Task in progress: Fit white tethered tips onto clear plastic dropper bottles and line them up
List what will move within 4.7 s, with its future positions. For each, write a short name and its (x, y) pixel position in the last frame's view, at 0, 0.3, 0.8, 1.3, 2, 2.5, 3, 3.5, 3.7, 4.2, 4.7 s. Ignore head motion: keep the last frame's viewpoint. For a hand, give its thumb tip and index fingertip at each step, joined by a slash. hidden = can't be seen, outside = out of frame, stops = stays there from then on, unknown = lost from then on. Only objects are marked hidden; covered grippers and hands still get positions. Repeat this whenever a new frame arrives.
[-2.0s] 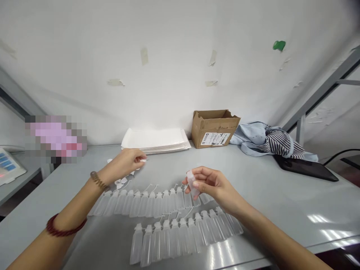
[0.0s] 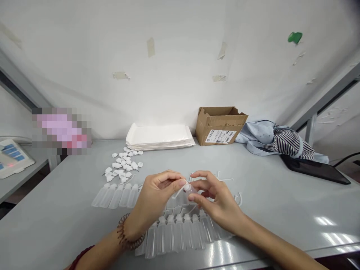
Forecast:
clear plastic dropper bottle: (191, 194) (196, 205) (195, 205) (194, 208) (192, 210) (197, 209) (196, 194) (199, 192) (197, 190) (198, 188) (197, 176)
white needle tip cap: (187, 187) (187, 189) (186, 189) (185, 193) (183, 196) (184, 197) (184, 188) (184, 191) (183, 187) (183, 189) (187, 173)
left hand: (186, 179)/(188, 184) (186, 180)/(190, 187) (189, 190)/(191, 176) (188, 194)/(188, 180) (187, 197)/(188, 193) (191, 200)/(190, 205) (188, 188)/(186, 194) (187, 193)/(187, 193) (186, 186)/(185, 193) (185, 191)/(189, 193) (172, 174)/(174, 169)
right hand: (188, 194)/(190, 179) (195, 196)/(192, 182) (194, 195)/(192, 181) (192, 200)/(190, 184) (190, 203)/(189, 187) (193, 200)/(192, 187) (194, 197)/(187, 186) (193, 189)/(184, 195) (193, 192)/(186, 189) (193, 187)/(185, 196) (196, 173)/(200, 185)

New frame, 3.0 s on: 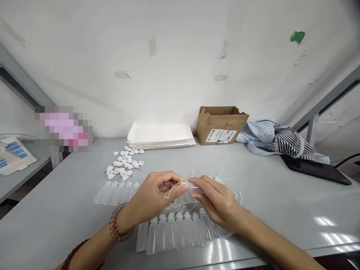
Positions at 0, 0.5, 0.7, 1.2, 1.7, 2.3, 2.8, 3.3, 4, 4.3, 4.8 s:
clear plastic dropper bottle: (197, 192) (200, 190) (198, 188) (200, 186) (199, 174) (196, 154) (193, 154) stops
white needle tip cap: (185, 186) (185, 189) (185, 185) (184, 187) (188, 171) (188, 150) stops
clear plastic dropper bottle: hidden hidden hidden hidden hidden (222, 187) (222, 187) (222, 188) (221, 156) (189, 182) (188, 187)
white needle tip cap: hidden hidden hidden hidden (139, 163) (139, 163) (141, 164) (143, 165) (156, 163) (173, 174) (173, 177)
left hand: (189, 186)/(187, 192) (188, 191)/(188, 191) (187, 184)/(186, 191) (186, 189)/(190, 191) (173, 173)/(175, 168) (138, 162)/(140, 160) (142, 164)/(144, 166) (143, 164)/(145, 167) (158, 165)/(161, 163) (176, 176)/(179, 173) (178, 183)/(182, 174)
right hand: (195, 195)/(188, 184) (194, 188)/(185, 193) (194, 190)/(187, 188) (194, 186)/(186, 195) (197, 172)/(200, 183) (195, 153)/(198, 148) (214, 166)/(216, 167) (221, 183)/(221, 181) (213, 154)/(210, 151) (189, 184)/(180, 177) (186, 190)/(179, 182)

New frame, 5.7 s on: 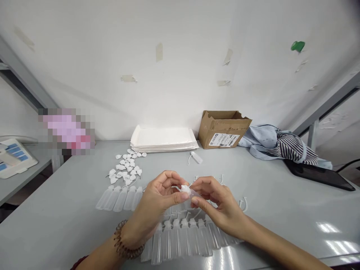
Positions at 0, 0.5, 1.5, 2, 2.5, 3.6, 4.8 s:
clear plastic dropper bottle: (194, 197) (196, 202) (197, 196) (199, 198) (196, 194) (196, 198) (199, 170)
white needle tip cap: (185, 189) (187, 192) (187, 192) (187, 196) (185, 193) (186, 198) (190, 167)
left hand: (188, 193)/(181, 183) (190, 196)/(190, 188) (187, 187)/(179, 205) (188, 194)/(187, 205) (188, 188)/(180, 207) (187, 196)/(182, 213) (130, 177)/(145, 171)
right hand: (194, 199)/(192, 190) (196, 199)/(196, 189) (196, 201)/(196, 191) (198, 198)/(203, 189) (196, 200)/(189, 192) (196, 201)/(186, 200) (199, 168)/(203, 168)

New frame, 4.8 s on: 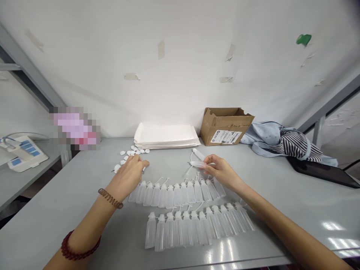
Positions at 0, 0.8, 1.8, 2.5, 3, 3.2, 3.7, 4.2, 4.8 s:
clear plastic dropper bottle: (246, 218) (246, 218) (237, 180) (187, 189) (189, 189) (188, 186) (193, 182) stops
white needle tip cap: (143, 167) (146, 162) (156, 158) (176, 168) (179, 171) (179, 171) (180, 178) (183, 180) (181, 181)
left hand: (134, 172)/(148, 166) (146, 163)/(146, 163) (159, 160)/(156, 159) (175, 167)/(175, 166) (179, 169)/(182, 164) (179, 170)/(182, 168) (182, 177)/(182, 178) (181, 183)/(187, 182) (182, 174)/(178, 194)
right hand: (201, 163)/(205, 164) (227, 187)/(227, 187) (236, 193)/(229, 168) (190, 201)/(185, 180) (191, 202)/(185, 178) (193, 199)/(186, 179) (196, 188)/(186, 175) (196, 177)/(192, 192) (197, 191)/(187, 178)

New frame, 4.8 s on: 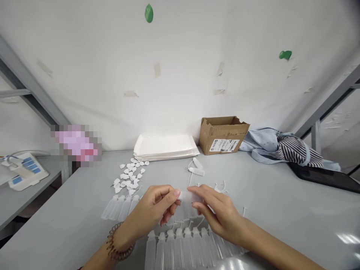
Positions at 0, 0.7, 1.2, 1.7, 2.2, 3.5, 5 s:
clear plastic dropper bottle: (192, 197) (187, 197) (189, 197) (189, 199) (194, 178) (197, 175) (197, 175)
white needle tip cap: (180, 196) (175, 196) (176, 195) (178, 198) (186, 175) (189, 173) (189, 173)
clear plastic dropper bottle: (240, 243) (240, 243) (240, 243) (240, 243) (240, 243) (240, 243) (240, 234)
left hand: (181, 188)/(177, 209) (180, 190)/(175, 213) (180, 191)/(179, 209) (182, 193)/(180, 214) (168, 176)/(166, 192) (132, 186)/(134, 189) (141, 181)/(142, 182)
right hand: (196, 205)/(186, 192) (196, 206)/(185, 193) (194, 202)/(184, 193) (194, 203)/(184, 195) (198, 182)/(197, 180) (221, 189)/(225, 195) (256, 241)/(243, 232)

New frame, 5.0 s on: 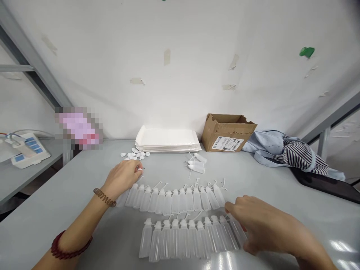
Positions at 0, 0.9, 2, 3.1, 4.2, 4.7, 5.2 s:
clear plastic dropper bottle: (238, 231) (201, 194) (187, 202) (187, 200) (190, 200) (190, 200) (192, 198)
white needle tip cap: (140, 170) (168, 173) (180, 182) (183, 183) (185, 191) (183, 191) (182, 193)
left hand: (140, 170)/(141, 172) (173, 174)/(170, 171) (184, 183)/(180, 181) (183, 182)/(180, 184) (186, 192)/(186, 193) (186, 192)/(183, 199) (187, 192)/(181, 205)
right hand: (251, 240)/(239, 229) (204, 206)/(202, 175) (193, 218)/(186, 188) (192, 215)/(180, 206) (196, 205)/(194, 213) stops

